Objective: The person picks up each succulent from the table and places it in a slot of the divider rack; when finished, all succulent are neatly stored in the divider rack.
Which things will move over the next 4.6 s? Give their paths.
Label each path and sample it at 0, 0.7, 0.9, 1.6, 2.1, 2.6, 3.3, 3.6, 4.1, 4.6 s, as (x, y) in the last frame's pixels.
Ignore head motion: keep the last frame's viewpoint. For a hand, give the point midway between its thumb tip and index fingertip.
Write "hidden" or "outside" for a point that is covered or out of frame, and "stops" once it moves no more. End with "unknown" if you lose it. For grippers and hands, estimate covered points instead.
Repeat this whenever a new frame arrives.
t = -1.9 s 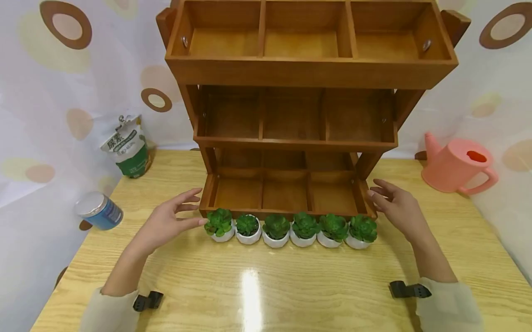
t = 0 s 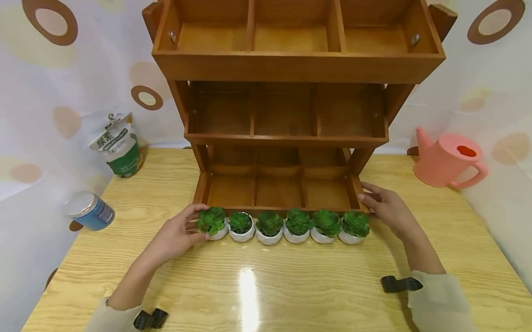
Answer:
succulent in white pot: (214, 223) (210, 223) (209, 220) (202, 204) (207, 185) (219, 175) (233, 181) stops
left hand: (219, 220) (218, 219) (215, 217) (208, 202) (213, 184) (226, 175) (231, 173) (231, 175) (227, 174) (231, 185)

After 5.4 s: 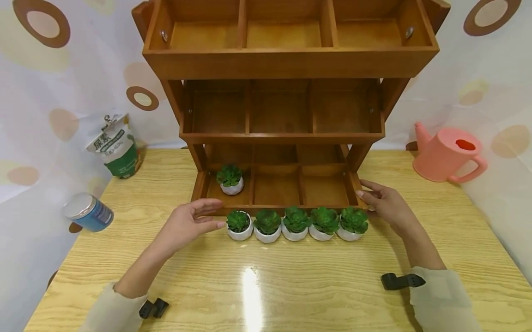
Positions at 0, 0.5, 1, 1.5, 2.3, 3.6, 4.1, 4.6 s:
small succulent in white pot: (239, 225) (239, 225) (241, 226) (238, 226) (232, 210) (257, 179) (270, 175) (278, 178)
left hand: (232, 212) (241, 219) (245, 222) (245, 221) (234, 207) (261, 177) (274, 175) (283, 176)

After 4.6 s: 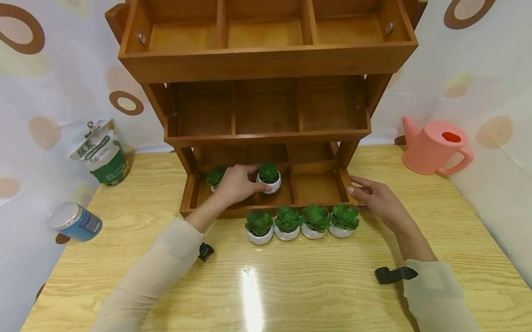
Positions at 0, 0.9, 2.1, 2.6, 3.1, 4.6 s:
left hand: (274, 176) (279, 178) (278, 181) (269, 180) (259, 193) (267, 221)

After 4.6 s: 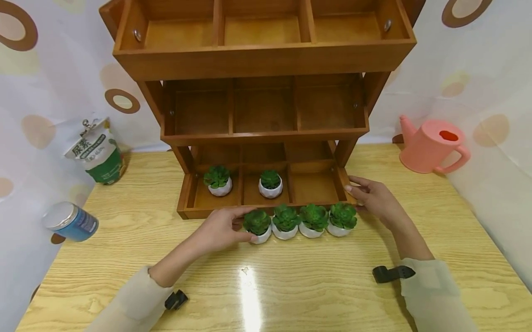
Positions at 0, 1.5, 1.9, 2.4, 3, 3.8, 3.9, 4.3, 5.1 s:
succulent in white pot: (258, 226) (258, 211) (261, 205) (266, 195) (289, 181) (308, 174) (309, 173) (318, 174) (320, 180)
left hand: (265, 220) (265, 211) (269, 202) (273, 194) (295, 181) (314, 173) (315, 171) (324, 173) (326, 177)

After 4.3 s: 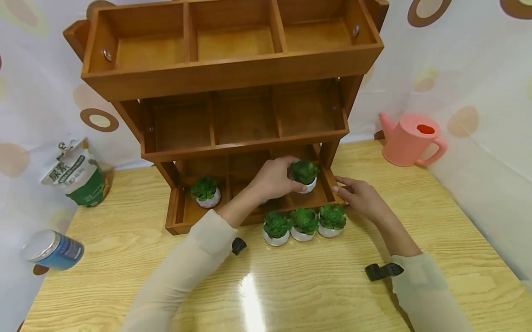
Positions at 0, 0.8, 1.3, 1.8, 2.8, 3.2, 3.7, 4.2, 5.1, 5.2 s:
succulent in white pot: (304, 176) (308, 182) (311, 186) stops
left hand: (310, 175) (313, 179) (316, 183) (316, 179) (278, 193) (269, 218) (271, 222) (271, 225) (278, 226) (277, 227)

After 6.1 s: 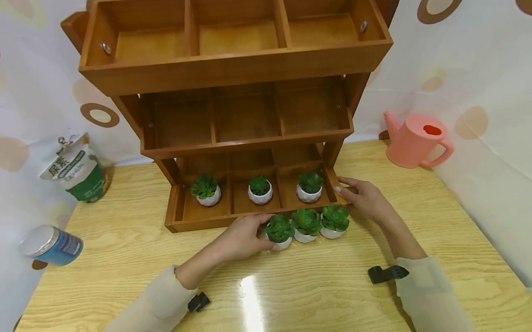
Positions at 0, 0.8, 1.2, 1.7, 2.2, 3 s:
succulent in white pot: (279, 231) (272, 226) (263, 216) (239, 189) (200, 153) (167, 115)
left hand: (285, 229) (278, 224) (267, 213) (246, 191) (211, 155) (180, 120)

